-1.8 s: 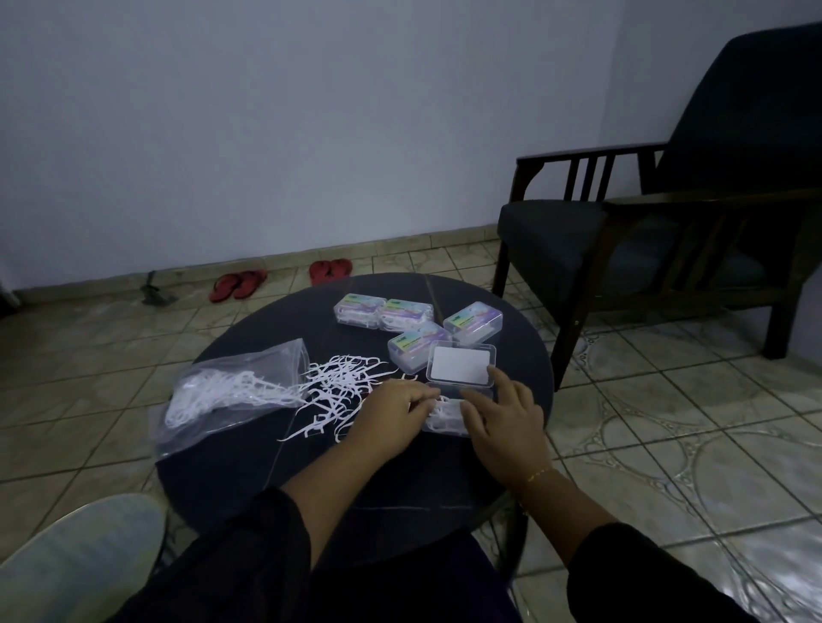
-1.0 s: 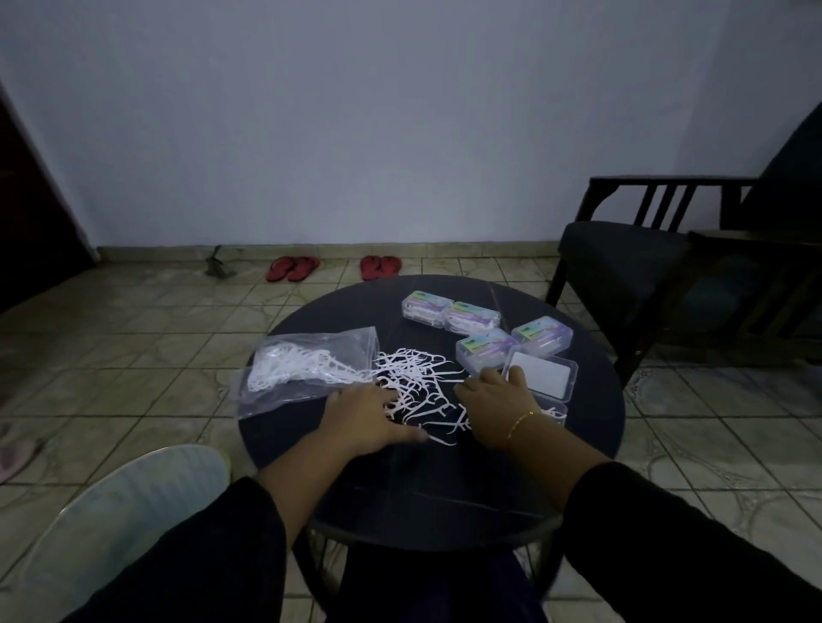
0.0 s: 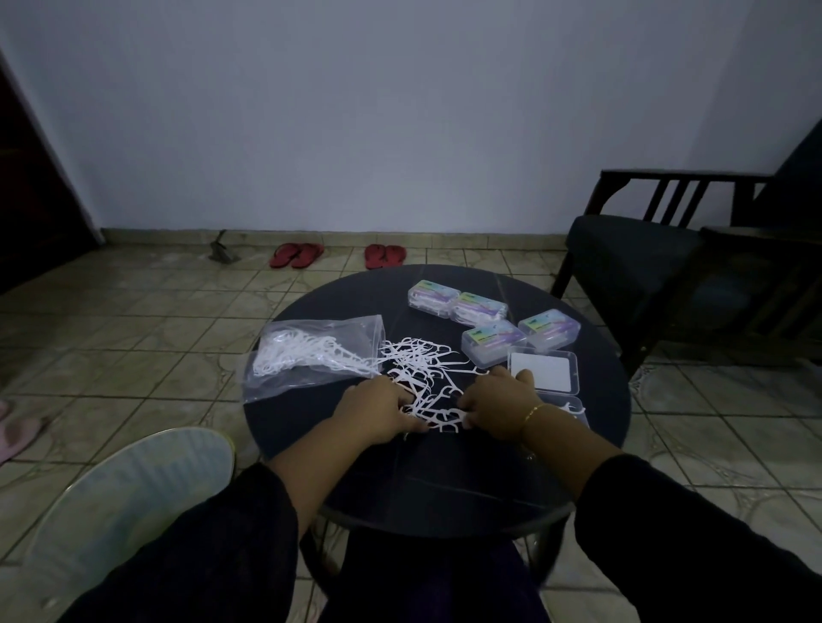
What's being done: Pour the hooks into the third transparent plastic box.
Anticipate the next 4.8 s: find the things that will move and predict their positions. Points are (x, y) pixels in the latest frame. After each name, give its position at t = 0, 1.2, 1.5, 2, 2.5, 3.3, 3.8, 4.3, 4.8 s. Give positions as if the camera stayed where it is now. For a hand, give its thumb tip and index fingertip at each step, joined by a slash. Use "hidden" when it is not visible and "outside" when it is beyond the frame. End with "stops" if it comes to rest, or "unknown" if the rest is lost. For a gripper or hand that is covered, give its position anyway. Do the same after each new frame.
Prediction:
small bunch of white floss picks: (452, 416) (477, 374) (530, 380) (566, 410) (555, 407) (555, 407) hidden hidden hidden
small bunch of white floss picks: (414, 410) (413, 390) (456, 364) (538, 389) (532, 405) (540, 408) hidden hidden hidden
left hand: (429, 425)/(406, 412) (410, 400)/(390, 404) (449, 374)/(435, 380) (544, 399)/(536, 395) (535, 411)/(516, 392) (539, 402)/(540, 387) (539, 400)/(548, 385) (442, 415)/(433, 372) (418, 407)/(413, 359)
right hand: (460, 419)/(461, 407) (491, 365)/(492, 376) (545, 367)/(543, 370) (588, 389)/(580, 391) (566, 412)/(567, 408) (566, 403)/(568, 396) (563, 404)/(558, 387) (487, 403)/(480, 391) (458, 410)/(439, 381)

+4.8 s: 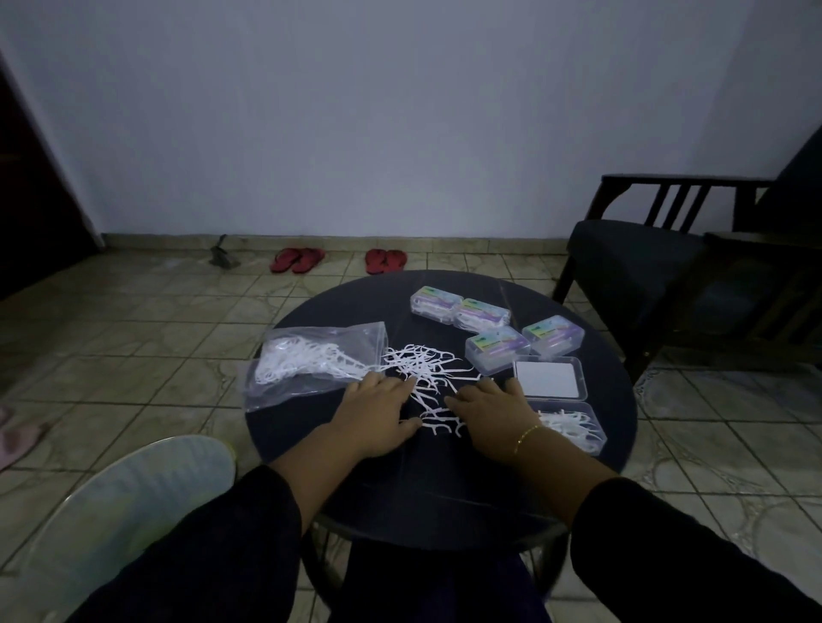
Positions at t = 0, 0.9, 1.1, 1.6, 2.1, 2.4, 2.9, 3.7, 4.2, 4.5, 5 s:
clear plastic floss pick box with hinged lid: (559, 411) (559, 411) (559, 411) (559, 411) (559, 411) (559, 411) (559, 411) (554, 413) (544, 407) (541, 409) (554, 408)
small bunch of white floss picks: (443, 421) (455, 438) (453, 438) (453, 438) (455, 427) (490, 400) (544, 410) (561, 425) hidden hidden hidden
small bunch of white floss picks: (426, 415) (427, 435) (425, 435) (423, 438) (422, 432) (423, 424) (473, 392) (543, 420) hidden hidden hidden
left hand: (421, 416)/(416, 367) (420, 429)/(415, 421) (417, 429)/(418, 408) (405, 437)/(399, 433) (401, 435)/(406, 432) (405, 437)/(408, 432) (460, 398)/(465, 405) (548, 411)/(523, 368) (548, 421)/(529, 391) (535, 419)/(521, 381) (420, 415)/(395, 383)
right hand: (462, 419)/(443, 390) (466, 451)/(475, 431) (461, 449)/(472, 430) (462, 451)/(472, 435) (465, 436)/(473, 423) (501, 398)/(504, 407) (562, 402)/(544, 398) (596, 411)/(594, 394) (565, 422)/(572, 388) (575, 416)/(573, 385) (465, 413)/(477, 405)

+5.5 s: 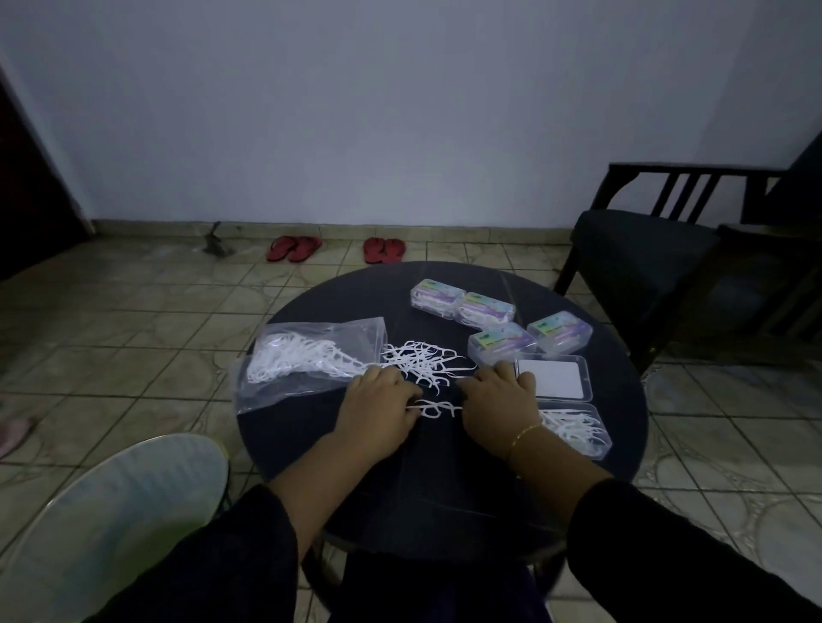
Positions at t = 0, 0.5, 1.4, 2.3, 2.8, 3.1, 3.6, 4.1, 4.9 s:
small bunch of white floss picks: hidden (440, 387) (451, 413) (439, 436) (454, 398) (518, 392) (558, 412) (569, 431) hidden
small bunch of white floss picks: hidden (432, 384) (437, 412) (416, 440) (425, 440) (430, 431) (487, 392) (575, 405) (561, 422)
left hand: (424, 401)/(425, 377) (427, 377)/(434, 355) (435, 403)/(433, 396) (411, 439)/(398, 434) (411, 438)/(402, 428) (417, 433)/(410, 419) (477, 404)/(470, 395) (570, 417)/(561, 392) (556, 420)/(553, 374)
right hand: (462, 398)/(454, 377) (442, 396)/(440, 355) (460, 404)/(461, 395) (449, 435)/(457, 417) (473, 389)/(468, 393) (537, 386)/(532, 395) (572, 403)/(565, 387) (597, 424)/(585, 414) (580, 408)/(568, 378)

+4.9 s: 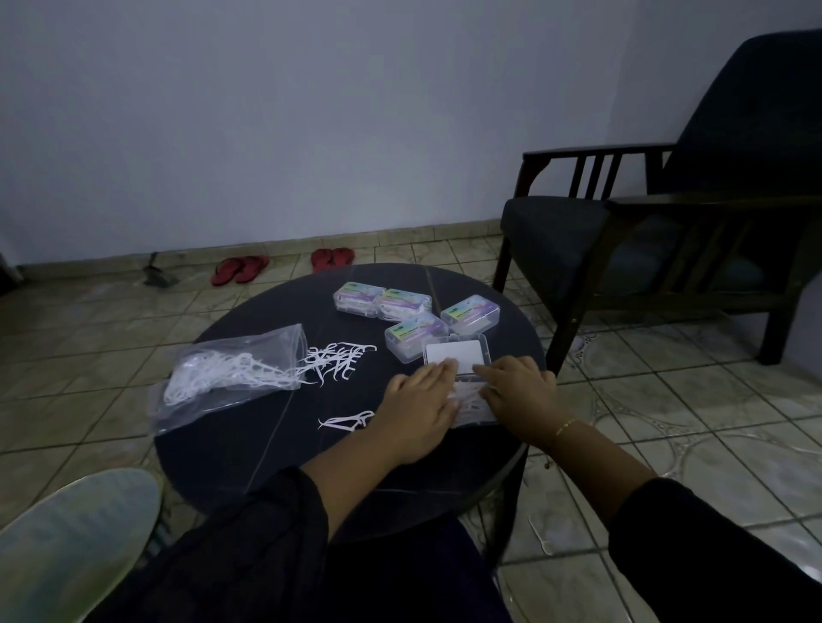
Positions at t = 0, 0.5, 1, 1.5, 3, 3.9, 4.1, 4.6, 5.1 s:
bunch of white floss picks: (339, 360) (339, 360) (339, 360) (339, 360) (357, 374) (357, 405) (367, 399) (432, 364) (448, 388)
small bunch of white floss picks: hidden hidden hidden hidden hidden hidden (350, 404) (385, 405) (387, 406)
left hand: (456, 394)/(453, 353) (449, 390)/(449, 368) (455, 395)/(448, 368) (352, 409)/(366, 376) (344, 371)/(344, 372) (344, 406)/(341, 406) (349, 405)/(342, 403) (382, 413)/(386, 375) (380, 393)/(379, 395)
right hand: (479, 380)/(469, 355) (466, 392)/(466, 373) (466, 387)/(462, 368) (437, 380)/(435, 363) (355, 375)/(363, 373) (370, 397)/(377, 390) (387, 387)/(385, 373) (456, 365)/(450, 356) (461, 386)/(455, 359)

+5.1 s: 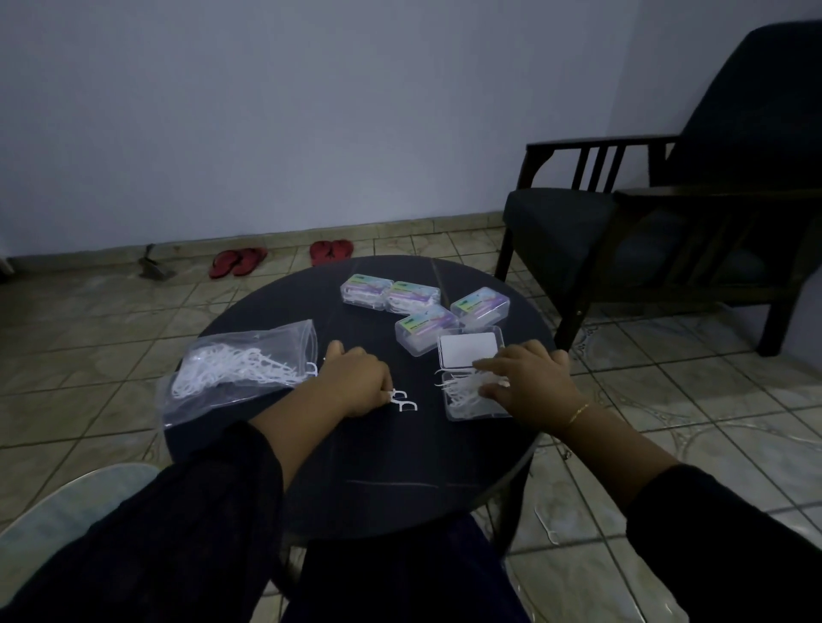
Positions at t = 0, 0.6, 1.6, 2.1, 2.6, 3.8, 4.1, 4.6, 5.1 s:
bunch of white floss picks: (462, 382) (461, 384) (483, 385) hidden hidden hidden hidden hidden hidden
small bunch of white floss picks: (399, 399) (400, 401) (469, 374) hidden hidden hidden hidden hidden hidden
left hand: (393, 386)/(391, 388) (394, 391)/(394, 388) (482, 374)/(471, 344) (480, 386)/(449, 347) (468, 395)/(430, 357) (459, 391)/(439, 351) (465, 397)/(429, 338) (469, 396)/(425, 333) (470, 396)/(430, 330)
right hand: (476, 379)/(469, 352) (479, 372)/(474, 360) (518, 377)/(508, 375) (502, 385)/(487, 356) (485, 389)/(492, 367) (491, 370)/(485, 353) (494, 356)/(511, 328) (498, 356)/(492, 346) (506, 327)/(492, 338)

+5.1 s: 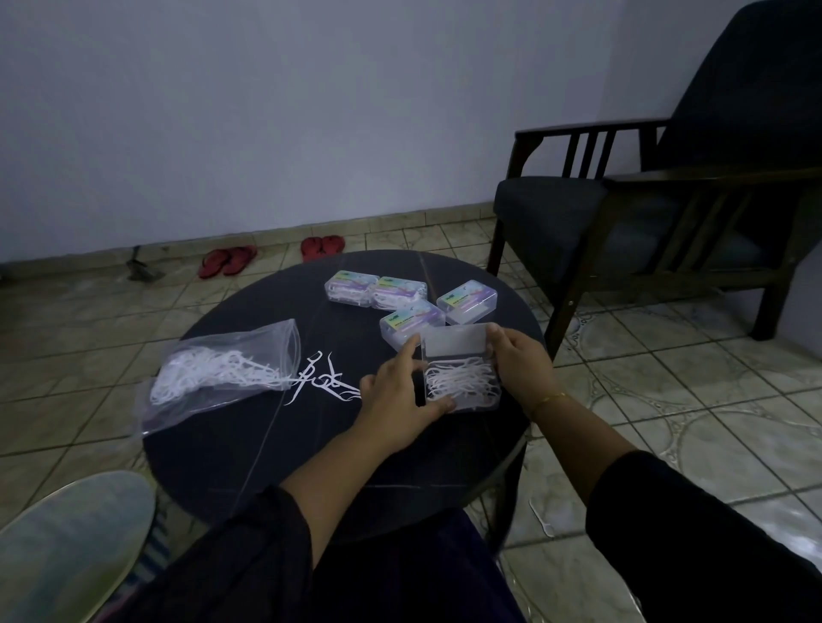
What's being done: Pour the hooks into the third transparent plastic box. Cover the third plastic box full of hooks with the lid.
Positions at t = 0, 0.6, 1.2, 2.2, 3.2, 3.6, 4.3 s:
clear plastic floss pick box with hinged lid: (460, 376) (458, 372) (458, 375) (453, 376) (409, 326) (383, 307) (387, 313)
clear plastic floss pick box with hinged lid: (411, 324) (411, 324) (411, 324) (411, 324) (360, 327) (372, 339) (437, 368)
left hand: (455, 393)/(413, 326) (454, 396)/(431, 344) (454, 395)/(415, 333) (440, 385)/(435, 348) (373, 340)/(353, 323) (381, 355)/(366, 319) (441, 382)/(400, 331)
right hand: (491, 322)/(477, 333) (475, 345)/(471, 368) (478, 344)/(489, 325) (467, 386)/(462, 362) (415, 335)/(409, 314) (400, 331)/(394, 298) (434, 388)/(435, 362)

